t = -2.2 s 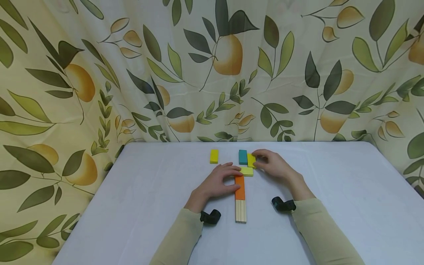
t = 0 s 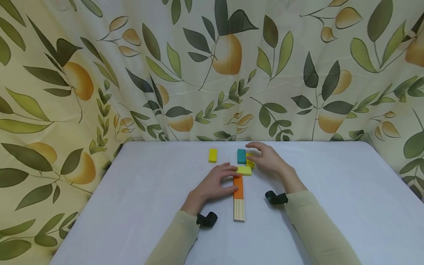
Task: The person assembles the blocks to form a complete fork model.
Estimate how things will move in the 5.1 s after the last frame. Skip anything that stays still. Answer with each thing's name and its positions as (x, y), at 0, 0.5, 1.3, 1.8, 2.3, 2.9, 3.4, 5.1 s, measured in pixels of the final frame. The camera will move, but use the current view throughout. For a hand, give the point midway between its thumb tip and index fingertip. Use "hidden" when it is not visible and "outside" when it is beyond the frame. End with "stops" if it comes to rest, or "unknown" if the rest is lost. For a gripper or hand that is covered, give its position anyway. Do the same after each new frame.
right hand: (254, 151) (250, 151) (248, 154) (248, 154) (248, 154) stops

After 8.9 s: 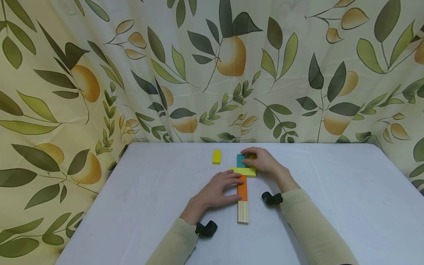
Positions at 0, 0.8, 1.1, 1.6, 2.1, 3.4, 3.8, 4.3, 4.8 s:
left hand: (251, 189) (239, 176) (235, 168) (227, 159) (223, 154) (226, 157) (226, 158) (230, 159) (233, 159)
right hand: (249, 157) (256, 157) (255, 162) (252, 169) (251, 170) (249, 175) stops

